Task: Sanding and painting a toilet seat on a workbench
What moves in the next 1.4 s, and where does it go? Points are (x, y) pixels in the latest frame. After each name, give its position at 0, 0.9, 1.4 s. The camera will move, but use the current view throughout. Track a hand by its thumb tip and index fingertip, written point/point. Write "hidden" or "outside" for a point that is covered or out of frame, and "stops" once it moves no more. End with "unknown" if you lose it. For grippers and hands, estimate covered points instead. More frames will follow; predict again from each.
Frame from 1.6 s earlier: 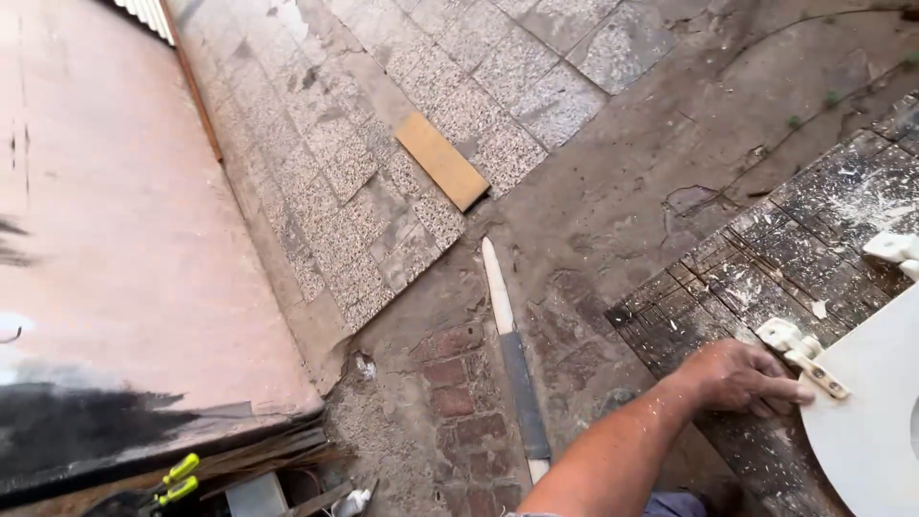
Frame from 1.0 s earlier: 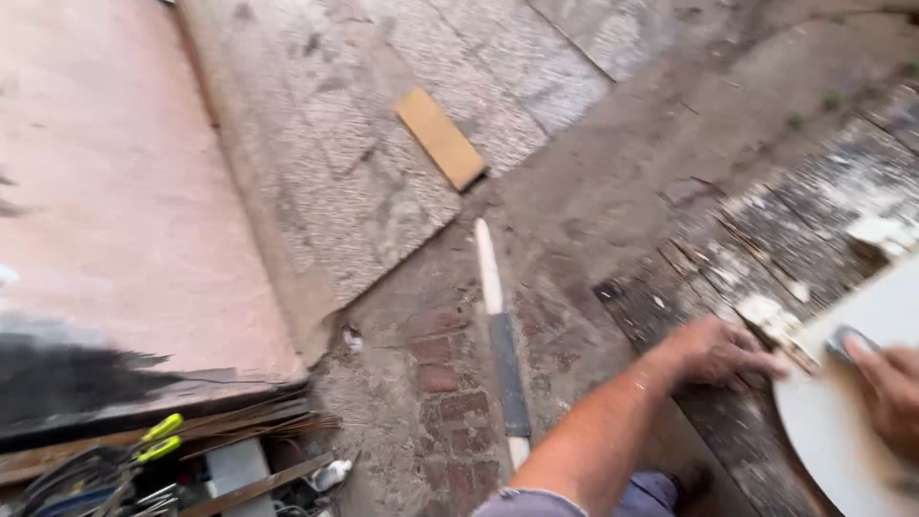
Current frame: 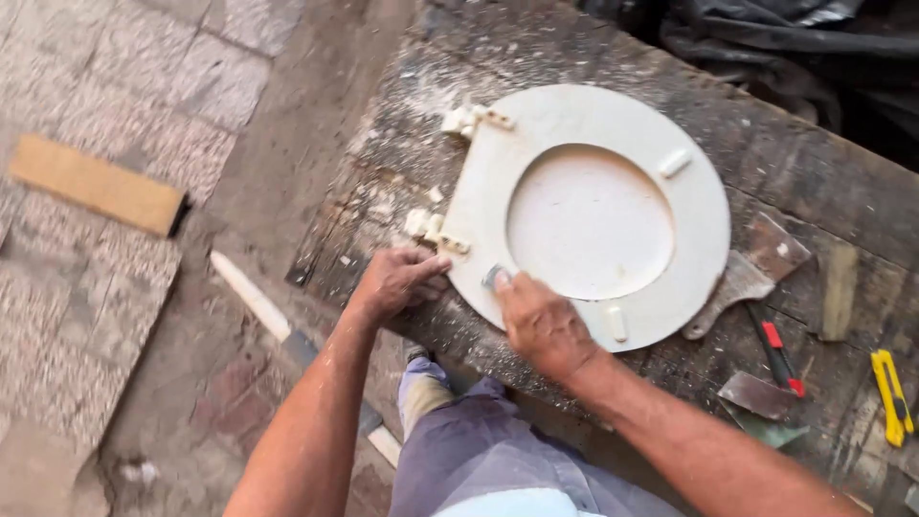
worn gray sandpaper: (497, 279) (694, 389) (712, 396)
left hand: (452, 258)/(444, 270) (569, 373)/(578, 305) (592, 361)/(607, 309)
right hand: (500, 299)/(498, 289) (710, 385)/(708, 379) (723, 391)/(738, 375)

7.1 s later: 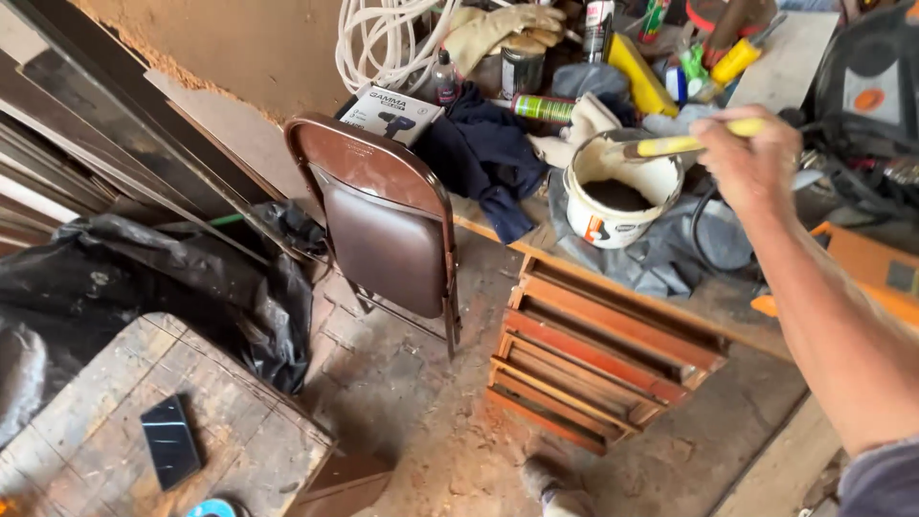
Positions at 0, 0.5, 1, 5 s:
yellow paintbrush with pale bristles: (672, 145) (598, 296) (607, 282) hidden
right hand: (704, 121)/(707, 120) (660, 274)/(643, 271) (656, 274)/(644, 263) unknown

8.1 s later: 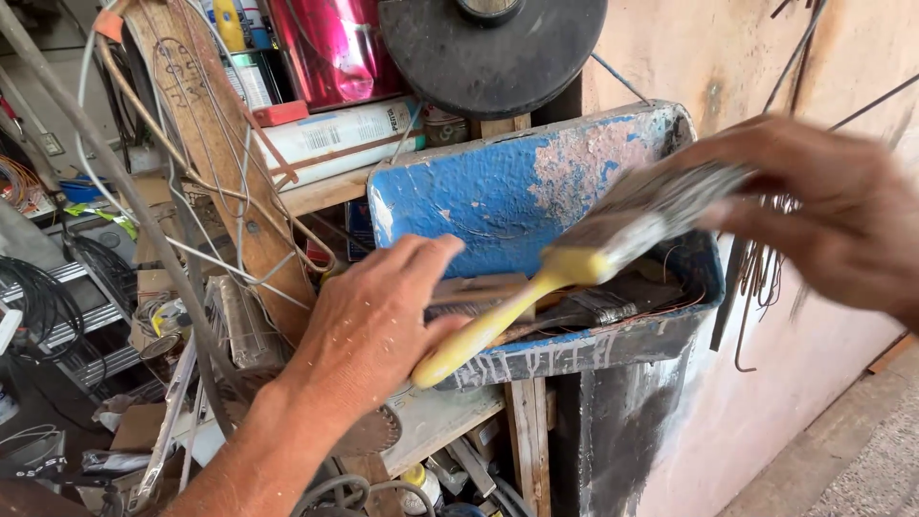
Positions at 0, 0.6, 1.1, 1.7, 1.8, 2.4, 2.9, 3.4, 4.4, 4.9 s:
wide yellow paintbrush with gray bristles: (582, 261) (710, 132) (742, 167) (772, 175) (772, 176) (775, 154) (813, 117) (742, 125) (577, 173) (530, 262)
orange-handled paintbrush with blond bristles: hidden hidden hidden hidden (636, 263) (602, 233) (581, 164) (556, 143) (464, 283) (604, 352)
small Tramontina cardboard box: (467, 297) (515, 307) stops
left hand: (471, 329)/(457, 247) (605, 287)/(578, 300) (634, 263)/(587, 279) (577, 270)/(573, 289) (592, 271)/(586, 288) (590, 227)/(579, 234) (569, 161)/(570, 156) (561, 141)/(570, 117) (535, 232)/(466, 277) (583, 319)/(583, 331)
right hand: (702, 213)/(680, 158) (858, 197)/(841, 178) (877, 236)/(873, 224) (906, 260)/(893, 238) (907, 262)/(886, 241) (891, 250)/(892, 233) (912, 218)/outside (822, 207)/(816, 223) (710, 217)/(707, 186) (754, 322)/(719, 271)

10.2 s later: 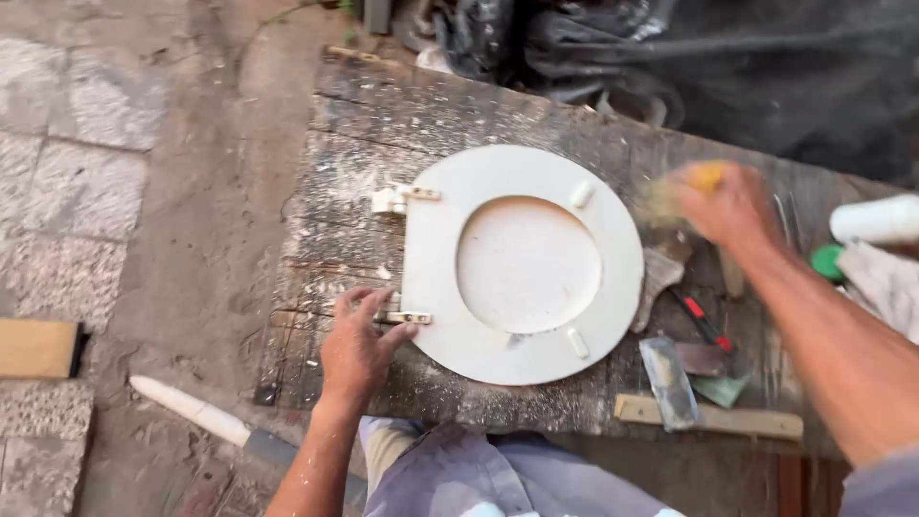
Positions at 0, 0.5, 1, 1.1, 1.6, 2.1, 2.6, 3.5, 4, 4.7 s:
white toilet seat with lid: (523, 264) (523, 264) (523, 264) (523, 264) (523, 264) (523, 264) (523, 264) (545, 261) (537, 238) (139, 214)
orange-handled paintbrush with blond bristles: (682, 187) (455, 305) (475, 374) (553, 390) (611, 348) (699, 300) (672, 256) (740, 184) (718, 225) (678, 270)
left hand: (413, 329)/(393, 293) (390, 316)/(370, 276) (394, 322)/(375, 284) (390, 324)/(370, 286) (460, 354)/(470, 332) (491, 361)/(495, 330) (551, 385)/(556, 325) (589, 402)/(573, 338) (565, 433)/(521, 339) outside
right hand: (670, 183)/(677, 187) (487, 324)/(472, 316) (481, 377)/(472, 386) (579, 399)/(561, 403) (596, 361)/(577, 357) (687, 301)/(678, 305) (670, 253)/(653, 254) (774, 181)/(761, 175) (743, 215)/(733, 216) (677, 261)/(677, 259)

